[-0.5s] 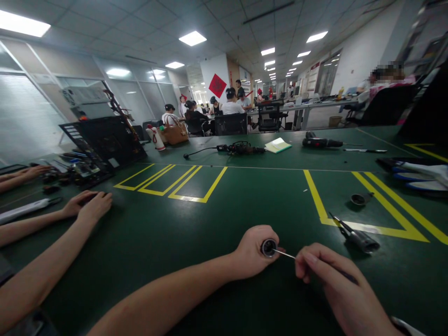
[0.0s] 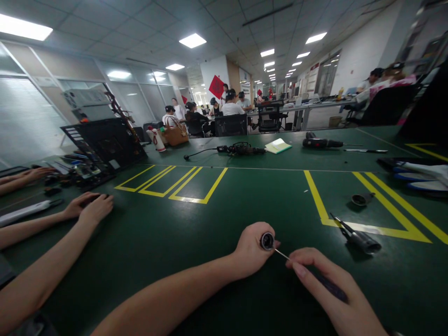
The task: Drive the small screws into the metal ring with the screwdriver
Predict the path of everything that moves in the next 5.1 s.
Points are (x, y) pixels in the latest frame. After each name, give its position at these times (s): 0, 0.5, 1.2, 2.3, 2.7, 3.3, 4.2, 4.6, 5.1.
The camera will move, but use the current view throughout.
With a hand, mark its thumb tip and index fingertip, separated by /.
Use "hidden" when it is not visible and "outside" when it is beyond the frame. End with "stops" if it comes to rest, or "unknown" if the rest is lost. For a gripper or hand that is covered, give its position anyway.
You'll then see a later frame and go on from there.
metal ring cylinder part: (267, 241) (267, 243) (267, 244) (267, 247) (267, 244) (266, 245) (267, 245) (269, 247) (275, 257)
purple-handled screwdriver: (314, 274) (315, 264) (313, 266) (313, 268) (317, 275) (311, 266) (312, 268) (321, 270) (325, 280)
left hand: (279, 245)/(271, 245) (281, 248)/(272, 248) (282, 249)/(272, 249) (281, 248)/(271, 250) (281, 247)/(271, 249) (283, 249)/(272, 249) (283, 250)/(272, 249) (287, 256)/(275, 252) (289, 267)/(281, 260)
right hand: (293, 265)/(286, 269) (301, 252)/(293, 260) (301, 256)/(293, 265) (301, 260)/(292, 270) (300, 264)/(293, 275) (300, 256)/(291, 263) (299, 258)/(291, 265) (305, 259)/(297, 272) (299, 267)/(302, 289)

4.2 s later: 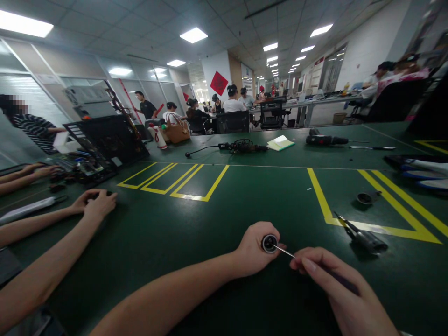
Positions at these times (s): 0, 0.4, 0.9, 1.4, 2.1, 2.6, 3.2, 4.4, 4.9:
metal ring cylinder part: (270, 244) (271, 245) (277, 256) (275, 252) (271, 244) (269, 241) (271, 245) (275, 252) (275, 253)
purple-handled screwdriver: (316, 268) (325, 271) (330, 281) (329, 273) (315, 262) (313, 261) (308, 260) (327, 269) (330, 272)
left hand: (286, 249)/(274, 248) (290, 255)/(278, 251) (292, 266)/(283, 259) (290, 263)/(282, 256) (287, 253)/(276, 249) (287, 248)/(275, 245) (286, 252)/(277, 248) (291, 262)/(283, 252) (292, 264)/(282, 252)
right hand: (302, 258)/(294, 265) (309, 259)/(301, 272) (303, 268)/(306, 290) (308, 256)/(306, 280) (309, 244)/(302, 257) (306, 251)/(295, 261) (306, 244)/(298, 256) (308, 251)/(306, 276) (305, 254)/(308, 281)

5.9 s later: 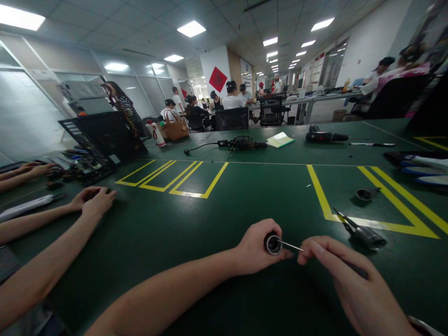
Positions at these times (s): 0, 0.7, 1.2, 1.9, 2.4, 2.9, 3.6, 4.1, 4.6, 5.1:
metal ring cylinder part: (273, 244) (275, 250) (273, 251) (272, 249) (274, 254) (274, 254) (274, 253) (273, 250) (272, 245) (258, 228)
purple-handled screwdriver: (325, 259) (324, 260) (321, 253) (324, 263) (320, 255) (322, 260) (320, 257) (320, 254) (333, 253) (330, 243)
left hand: (293, 258)/(279, 243) (286, 261)/(285, 254) (286, 260)/(283, 257) (284, 257)/(281, 254) (282, 263)/(282, 259) (283, 262)/(282, 259) (286, 261)/(282, 257) (288, 260)/(283, 255) (293, 259)/(282, 249) (291, 256)/(288, 257)
right hand: (312, 243)/(302, 260) (304, 242)/(306, 270) (311, 233)/(306, 258) (310, 246)/(308, 272) (305, 236)/(302, 263) (304, 242)/(302, 268) (306, 237)/(301, 263) (308, 233)/(304, 256) (317, 235)/(318, 254) (323, 222)/(341, 242)

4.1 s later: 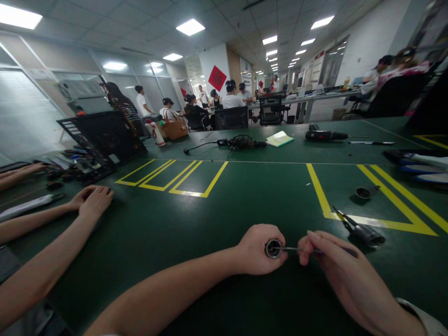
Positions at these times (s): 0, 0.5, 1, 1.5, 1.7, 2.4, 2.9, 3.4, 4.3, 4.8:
metal ring cylinder part: (273, 248) (272, 243) (257, 227) (265, 231) (267, 233) (262, 219) (266, 221) (261, 216) (271, 223) (272, 220)
purple-handled screwdriver: (319, 251) (332, 251) (329, 241) (326, 240) (325, 240) (325, 232) (319, 238) (302, 291) (309, 270) (328, 236)
left hand: (288, 258)/(282, 253) (292, 256)/(281, 247) (290, 253)/(287, 255) (295, 273)/(289, 266) (304, 285)/(290, 267) (267, 226)/(272, 218) (266, 231)/(273, 220) (264, 225)/(268, 213) (274, 230)/(280, 215) (274, 228)/(277, 213)
right hand: (308, 231)/(303, 253) (316, 232)/(317, 251) (322, 220)/(341, 239) (322, 219)/(339, 239) (321, 219)/(337, 238) (306, 226)/(302, 222) (297, 234)/(291, 241) (289, 301)/(281, 296) (303, 271)/(292, 268) (304, 228)/(298, 232)

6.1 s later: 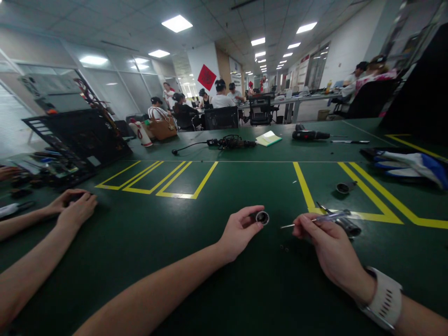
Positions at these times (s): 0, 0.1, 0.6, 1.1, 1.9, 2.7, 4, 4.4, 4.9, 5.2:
metal ring cylinder part: (261, 217) (262, 219) (264, 222) (262, 224) (261, 224) (258, 222) (262, 220) (264, 225) stops
purple-handled screwdriver: (318, 219) (318, 229) (296, 251) (290, 264) (292, 264) (310, 223) (309, 240) (297, 256) (295, 261) (295, 263)
left hand: (262, 226)/(265, 207) (263, 227)/(265, 208) (264, 231)/(268, 213) (261, 228)/(267, 217) (260, 228)/(269, 216) (259, 224)/(263, 209) (265, 228)/(265, 208) (266, 230)/(268, 215) stops
right hand: (300, 217)/(293, 227) (299, 222)/(290, 229) (282, 246)/(266, 233) (279, 257)/(260, 242) (281, 258)/(262, 241) (294, 221)/(293, 236) (288, 232)/(281, 235) (284, 250)/(268, 236) (284, 254)/(266, 240) (285, 258)/(265, 241)

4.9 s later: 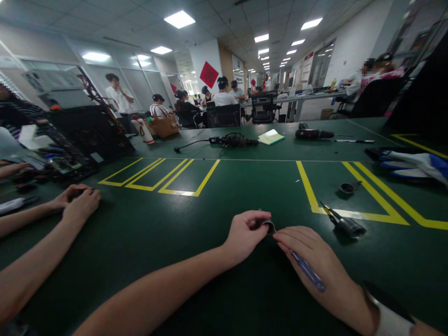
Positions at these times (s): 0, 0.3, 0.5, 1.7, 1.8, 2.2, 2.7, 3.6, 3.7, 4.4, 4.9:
metal ring cylinder part: (267, 225) (266, 226) (266, 226) (270, 223) (269, 223) (266, 226) (267, 226) (264, 219) (266, 218) (267, 215) (269, 222)
purple-handled screwdriver: (299, 260) (299, 261) (300, 263) (301, 261) (300, 261) (300, 265) (301, 262) (316, 228) (315, 228) (310, 233) (309, 245)
left hand: (269, 228)/(272, 216) (268, 228)/(272, 217) (267, 228)/(272, 216) (271, 229)/(273, 213) (272, 229)/(272, 214) (269, 227)/(272, 214) (269, 227)/(272, 216) (267, 229)/(271, 209) (269, 229)/(270, 206) (270, 222)/(268, 205) (270, 228)/(272, 211)
right hand: (288, 253)/(269, 239) (288, 257)/(269, 239) (288, 257)/(269, 239) (289, 255)/(271, 236) (289, 255)/(270, 237) (289, 257)/(270, 239) (288, 252)/(270, 237) (298, 224)/(295, 236) (298, 225)/(295, 237) (290, 229)/(287, 241) (286, 234)/(276, 231)

